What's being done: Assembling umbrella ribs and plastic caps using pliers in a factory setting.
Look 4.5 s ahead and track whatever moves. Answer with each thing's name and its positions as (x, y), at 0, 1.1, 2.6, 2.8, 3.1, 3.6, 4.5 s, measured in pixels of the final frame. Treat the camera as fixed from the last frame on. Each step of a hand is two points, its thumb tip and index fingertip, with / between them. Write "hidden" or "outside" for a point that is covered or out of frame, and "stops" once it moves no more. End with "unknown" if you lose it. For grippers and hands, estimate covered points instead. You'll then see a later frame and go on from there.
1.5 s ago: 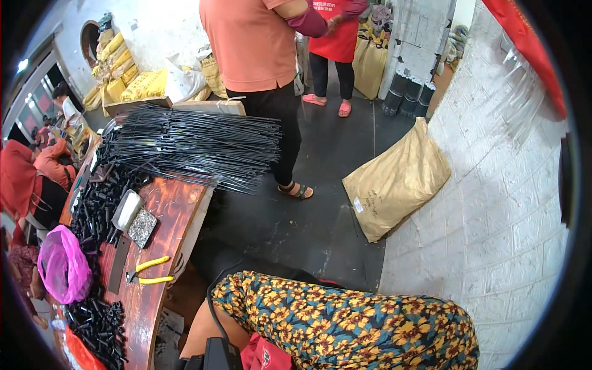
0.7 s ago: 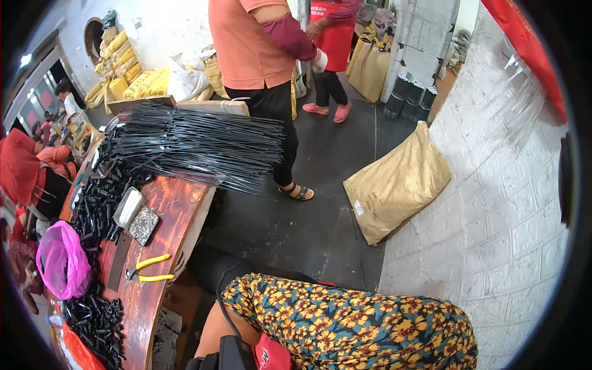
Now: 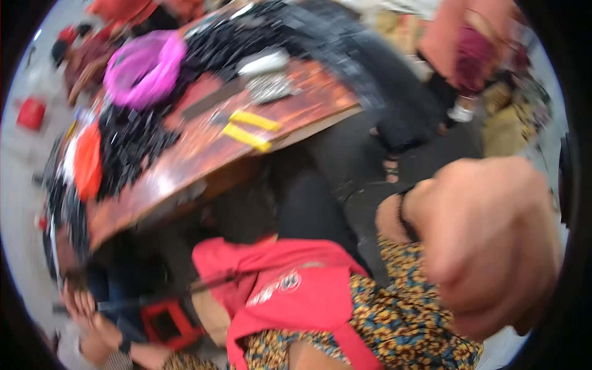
bundle of black umbrella ribs: (153, 298) (138, 312) (224, 234) (236, 231) (245, 237) (215, 167) (176, 203)
left hand: (81, 311)/(75, 295) (73, 301)/(78, 289) (122, 268)/(128, 261) (131, 251)/(139, 246) (144, 241)/(152, 238) (192, 220)/(210, 223) (160, 165)/(158, 141)
right hand: (510, 315)/(498, 320) (412, 304)/(416, 307) (277, 203)/(279, 199) (280, 204)/(283, 199) (277, 241)/(279, 233) (213, 219)/(216, 210) (185, 180)/(195, 184)

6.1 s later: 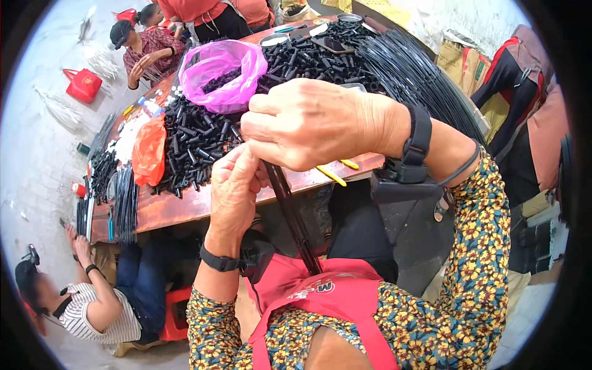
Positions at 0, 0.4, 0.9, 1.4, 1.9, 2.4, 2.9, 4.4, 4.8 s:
bundle of black umbrella ribs: (290, 211) (284, 212) (270, 215) (271, 212) (273, 202) (276, 207) (276, 203) (296, 183) (276, 207)
black plastic notched cap: hidden hidden hidden hidden hidden hidden hidden (246, 160) (219, 133)
thin metal tie wire: hidden (262, 134) hidden hidden hidden (240, 147) (241, 145) (285, 116) (256, 137)
left hand: (245, 148)/(265, 154) (233, 136)/(262, 151) (221, 147)/(230, 153) (238, 159)/(238, 147) (242, 149)/(243, 149) (222, 148)/(239, 147) (224, 149)/(232, 144) (249, 161)/(247, 159) (207, 128)/(220, 117)
right hand: (277, 147)/(277, 138) (272, 159)/(271, 155) (243, 167)/(253, 163) (246, 158)/(246, 157) (248, 160)/(251, 157) (244, 164)/(256, 170) (245, 160)/(245, 162) (284, 132)/(279, 133) (246, 162)/(248, 168)

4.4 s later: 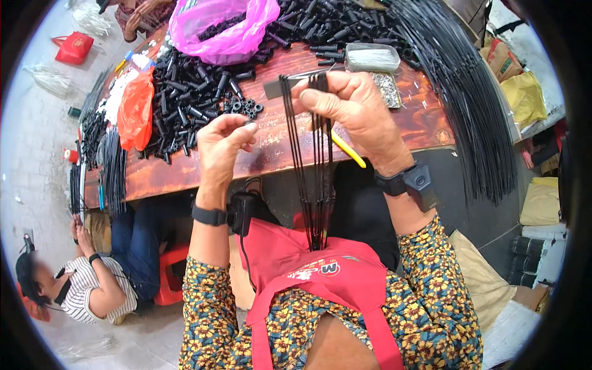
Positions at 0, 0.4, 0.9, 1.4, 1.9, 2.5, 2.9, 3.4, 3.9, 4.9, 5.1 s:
bundle of black umbrella ribs: (313, 166) (285, 202) (269, 217) (264, 215) (259, 212) (262, 210) (268, 210) (265, 237) (271, 222) (279, 218) (281, 223)
black plastic notched cap: (248, 123) (210, 95) (211, 110) (204, 115) (202, 118) (206, 122) (208, 126) (196, 173) (214, 141) (247, 125) (251, 132)
thin metal tie wire: (305, 75) (264, 106) hidden hidden hidden (226, 106) (228, 109) hidden hidden hidden hidden
left hand: (252, 125)/(249, 122) (193, 89)/(213, 73) (192, 106)/(202, 91) (182, 114)/(189, 101) (176, 118)/(190, 106) (199, 132)/(200, 105) (199, 139)/(209, 109) (177, 193)/(207, 153) (205, 155)/(210, 126) (234, 139)/(237, 138) (244, 150)/(241, 143)
right hand: (303, 98)/(294, 97) (248, 141)/(249, 149) (220, 154)/(245, 160) (212, 154)/(231, 153) (211, 162)/(225, 159) (220, 139)/(229, 156) (221, 145)/(240, 160) (217, 192)/(240, 190) (214, 175)/(241, 169) (257, 146)/(276, 151) (265, 165)/(276, 167)

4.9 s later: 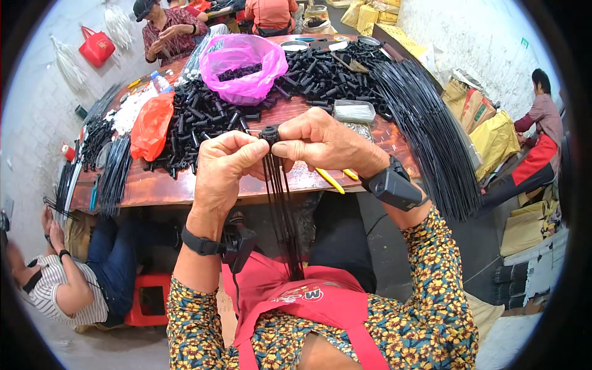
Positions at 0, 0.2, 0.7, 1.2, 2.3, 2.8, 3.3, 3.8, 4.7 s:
bundle of black umbrella ribs: (282, 205) (284, 207) (278, 196) (271, 204) (297, 220) (272, 227) (266, 232) (267, 225) (265, 232)
yellow-handled pliers: (333, 176) (333, 176) (333, 176) (333, 176) (333, 176) (315, 155) (294, 178) (275, 194) (292, 213)
black plastic notched cap: (270, 134) (273, 138) (257, 120) (252, 159) (255, 171) (237, 197) (230, 201) (237, 197) (247, 215)
thin metal tie wire: hidden hidden hidden (267, 158) hidden hidden hidden hidden (257, 216)
left hand: (260, 141)/(260, 144) (266, 149)/(262, 148) (258, 129)/(270, 119) (266, 171)/(261, 154) (242, 169)/(263, 172) (226, 202)/(248, 205) (220, 201)/(245, 202) (212, 187)/(254, 175) (272, 224)/(268, 203)
right hand: (276, 147)/(285, 157) (282, 157)/(284, 168) (275, 150)/(251, 162) (257, 209)/(257, 206) (279, 191)/(285, 176) (315, 176)/(323, 165) (286, 206)/(281, 203) (302, 204)/(289, 170) (317, 245)/(300, 219)

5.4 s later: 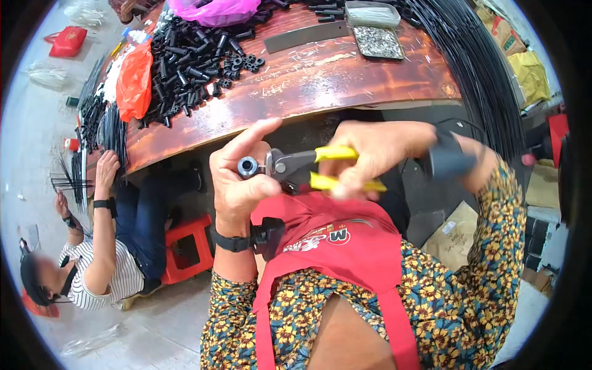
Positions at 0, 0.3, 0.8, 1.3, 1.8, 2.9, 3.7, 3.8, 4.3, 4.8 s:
bundle of black umbrella ribs: (282, 185) (278, 185) (285, 182) (273, 179) (274, 174) (316, 160) (313, 155) (315, 155) (310, 155) (306, 161)
yellow-handled pliers: (314, 166) (298, 134) (305, 145) (284, 134) (287, 130) (350, 36) (344, 37) (344, 38) (345, 32) (397, 22)
black plastic notched cap: (248, 166) (241, 161) (251, 152) (233, 144) (236, 137) (263, 136) (264, 125) (266, 124) (266, 124) (276, 127)
thin metal tie wire: (263, 166) (264, 159) (265, 148) hidden hidden hidden hidden hidden hidden hidden
left hand: (272, 186)/(273, 135) (278, 171)/(270, 129) (274, 159)/(280, 131) (186, 131)/(265, 117) (190, 126)/(266, 114) (252, 147)/(282, 137) (254, 129)/(281, 130) (256, 129)/(282, 129) (257, 128)/(284, 128) (267, 133)/(291, 127)
right hand: (345, 201)/(332, 189) (341, 135)/(321, 101) (346, 154)/(343, 130) (322, 146)/(301, 96) (312, 130)/(326, 119) (372, 53)/(370, 48) (365, 50)/(366, 46) (364, 51)/(367, 47) (366, 46)/(366, 42) (379, 40)/(376, 27)

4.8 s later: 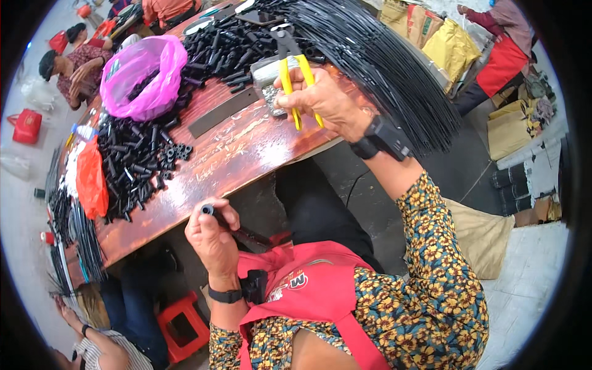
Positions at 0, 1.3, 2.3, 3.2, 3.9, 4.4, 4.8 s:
bundle of black umbrella ribs: (240, 231) (237, 227) (238, 234) (250, 243) (230, 243) (230, 247) (231, 248)
yellow-handled pliers: (294, 72) (213, 158) (218, 157) (211, 224) (242, 193) (230, 209) (229, 212)
black plastic notched cap: (208, 210) (198, 205) (203, 207) hidden (189, 228) (193, 228) (194, 230)
left hand: (201, 219)/(222, 205) (161, 209)/(199, 165) (177, 210)/(200, 170) (182, 218)/(201, 187) (156, 227)/(206, 189) (161, 225)/(214, 196) (162, 228)/(214, 197)
right hand: (279, 99)/(276, 85) (210, 192)/(203, 177) (213, 198)/(207, 188) (216, 207)/(203, 199) (257, 206)/(254, 190) (263, 203)/(246, 189) (264, 199)/(237, 180)

